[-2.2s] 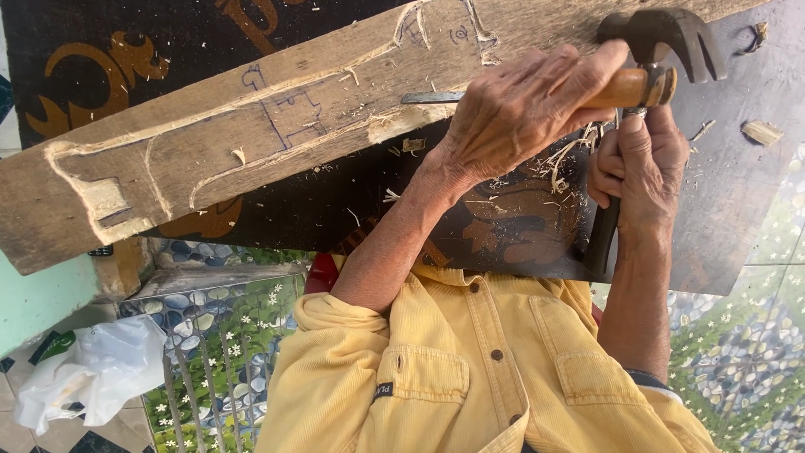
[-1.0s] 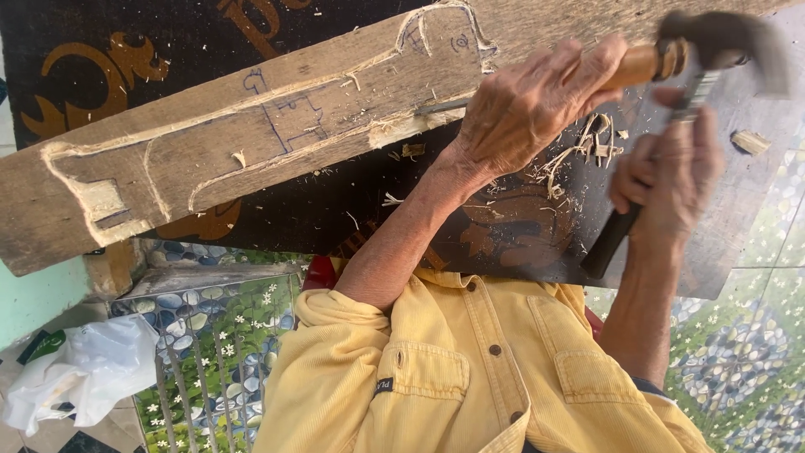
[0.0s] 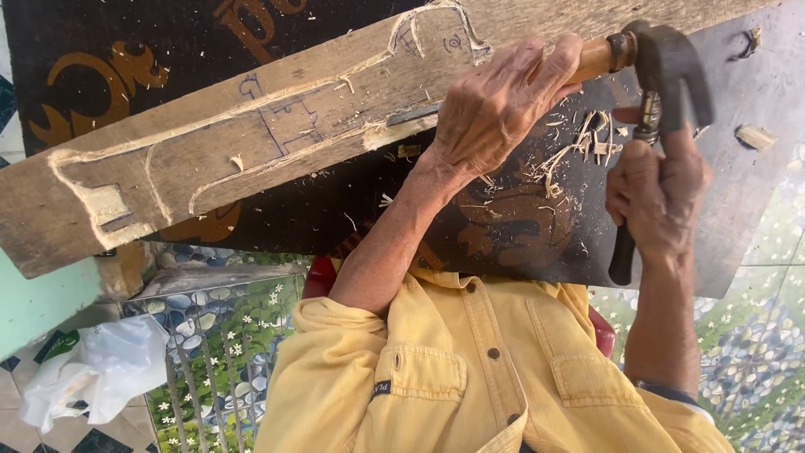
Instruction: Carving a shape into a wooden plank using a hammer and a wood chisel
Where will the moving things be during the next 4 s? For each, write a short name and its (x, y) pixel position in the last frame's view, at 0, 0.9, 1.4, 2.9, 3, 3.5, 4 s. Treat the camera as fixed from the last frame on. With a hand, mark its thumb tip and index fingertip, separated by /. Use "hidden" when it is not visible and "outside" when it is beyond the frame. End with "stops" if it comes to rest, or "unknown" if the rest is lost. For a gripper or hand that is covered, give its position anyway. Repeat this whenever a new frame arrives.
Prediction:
claw hammer with black grip: (646, 131) (685, 121) (640, 146) (669, 159) (668, 159) (675, 161) (665, 142)
wood chisel with wooden handle: (526, 79) (512, 83) (537, 113) (509, 106) (506, 107) (506, 109) (530, 103)
left hand: (569, 75)/(570, 41) (564, 74)/(558, 38) (584, 104)/(600, 92) (560, 105)/(562, 64) (559, 104)/(562, 62) (564, 107)/(563, 68) (582, 106)/(591, 65)
right hand: (635, 140)/(623, 116) (668, 136)/(650, 114) (635, 151)/(619, 135) (657, 160)/(625, 135) (655, 160)/(624, 135) (664, 162)/(628, 134) (658, 145)/(633, 128)

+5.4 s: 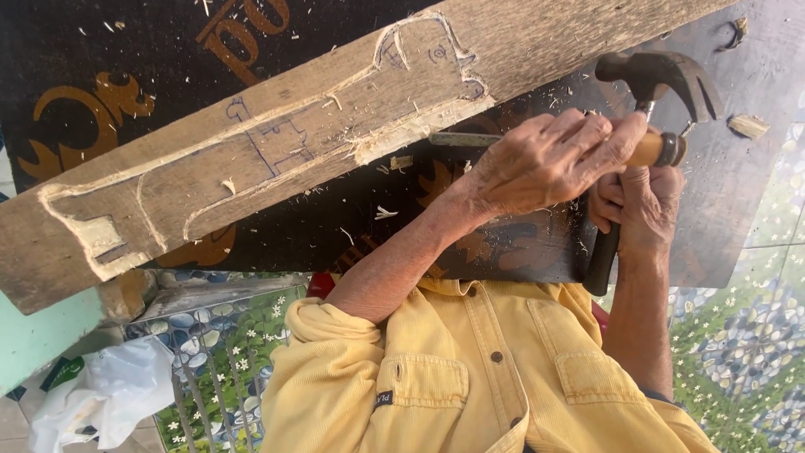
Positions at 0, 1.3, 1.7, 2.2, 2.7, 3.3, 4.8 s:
claw hammer with black grip: (631, 145) (573, 120) (573, 120) (573, 120) (573, 120) (594, 129) (587, 125)
wood chisel with wooden handle: (566, 145) (576, 218) (596, 238) (597, 233) (548, 133) (531, 118) (535, 110)
left hand: (616, 142)/(636, 119) (644, 242)/(677, 232) (719, 302)/(706, 258) (607, 248)/(645, 250) (601, 119)/(616, 101) (594, 113)/(593, 74) (598, 119)/(593, 72)
right hand: (634, 158)/(608, 174) (461, 133)/(470, 110) (411, 143)/(426, 133) (611, 196)/(671, 200) (592, 139)/(604, 135) (578, 137)/(597, 128) (577, 136)/(595, 115)

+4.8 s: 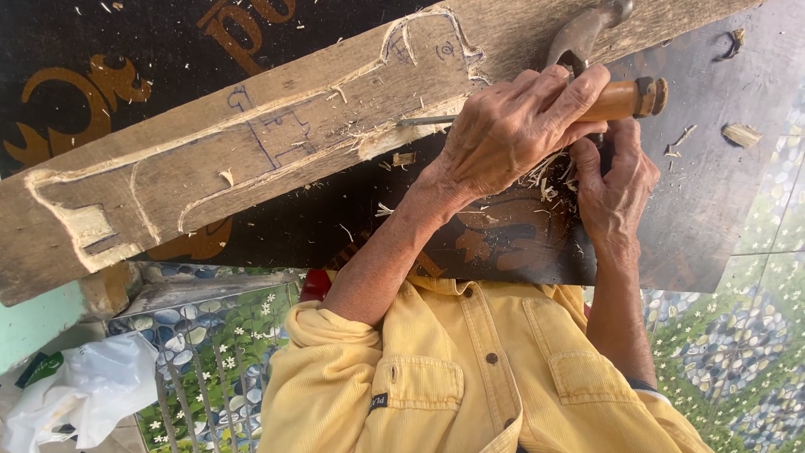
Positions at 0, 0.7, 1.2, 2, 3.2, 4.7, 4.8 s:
claw hammer with black grip: (599, 123) (753, 84) (665, 118) (686, 114) (630, 132) (644, 148) (644, 151)
wood chisel with wooden handle: (541, 108) (533, 90) (524, 87) (513, 83) (497, 80) (528, 113) (536, 104)
left hand: (603, 119)/(602, 72) (592, 98)/(584, 43) (580, 95)/(570, 45) (567, 82)/(553, 30) (543, 77)/(533, 30) (577, 106)/(583, 80) (595, 105)/(598, 66)
right hand: (579, 136)/(598, 116) (711, 115)/(760, 65) (639, 140)/(659, 87) (665, 127)/(685, 70) (615, 141)/(625, 91) (628, 148)/(636, 101) (632, 155)/(632, 112)

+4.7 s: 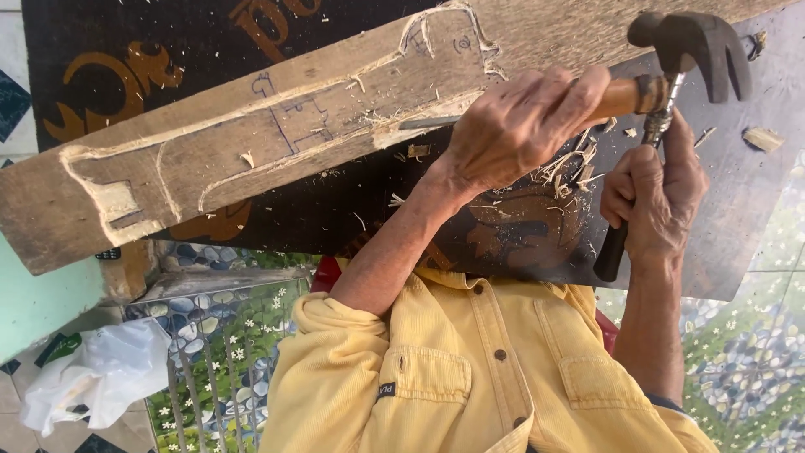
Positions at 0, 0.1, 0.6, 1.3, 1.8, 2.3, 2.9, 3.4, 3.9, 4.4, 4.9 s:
claw hammer with black grip: (655, 128) (657, 131) (670, 131) (666, 131) (698, 116) (637, 128) (655, 135) (676, 146) (660, 145) (686, 131) (631, 123)
wood chisel with wooden handle: (543, 108) (551, 99) (547, 81) (550, 93) (538, 84) (520, 83) (532, 101) (516, 88) (525, 95) (524, 85) (502, 79)
left hand: (592, 103)/(598, 74) (610, 102)/(614, 60) (609, 90)/(596, 34) (612, 104)/(606, 50) (597, 84)/(586, 31) (571, 89)/(560, 35) (590, 108)/(586, 59) (578, 90)/(568, 39) (588, 100)/(577, 52) (583, 87)/(567, 32) (556, 82)/(537, 26)
right hand: (642, 142)/(652, 96) (647, 148)/(648, 108) (661, 149)/(660, 109) (660, 150)/(658, 110) (691, 141)/(691, 89) (631, 155)/(626, 112) (648, 156)/(643, 112) (670, 167)/(666, 120) (656, 165)/(651, 124) (674, 155)/(677, 108) (625, 145)/(621, 99)

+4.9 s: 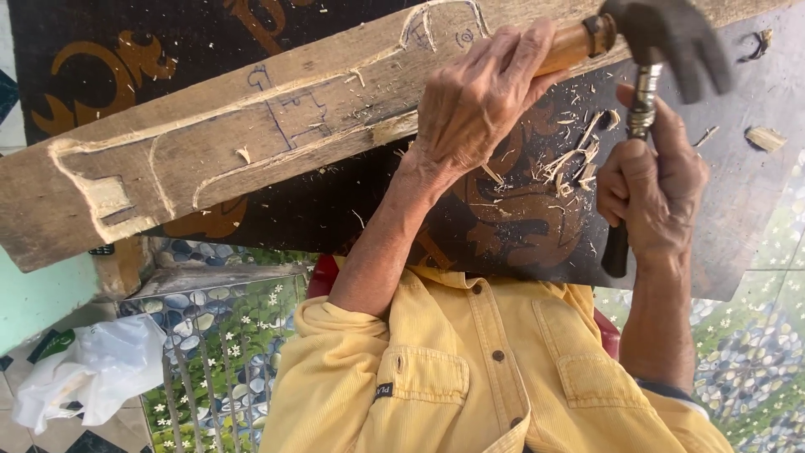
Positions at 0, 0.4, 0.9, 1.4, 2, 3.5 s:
claw hammer with black grip: (640, 120) (671, 136) (656, 134) (633, 124) (619, 115) (619, 115)
wood chisel with wooden handle: (506, 73) (536, 94) (527, 81) (511, 79) (128, 61) (415, 122)
left hand: (561, 76)/(544, 18) (597, 100)/(596, 54) (585, 85)/(580, 36) (565, 79)/(553, 30) (125, 60)/(94, 4) (494, 179)/(492, 171)
right hand: (632, 142)/(629, 95) (664, 158)/(660, 110) (640, 155)/(636, 112) (625, 144)/(619, 104) (457, 126)/(468, 82) (562, 131)/(552, 114)

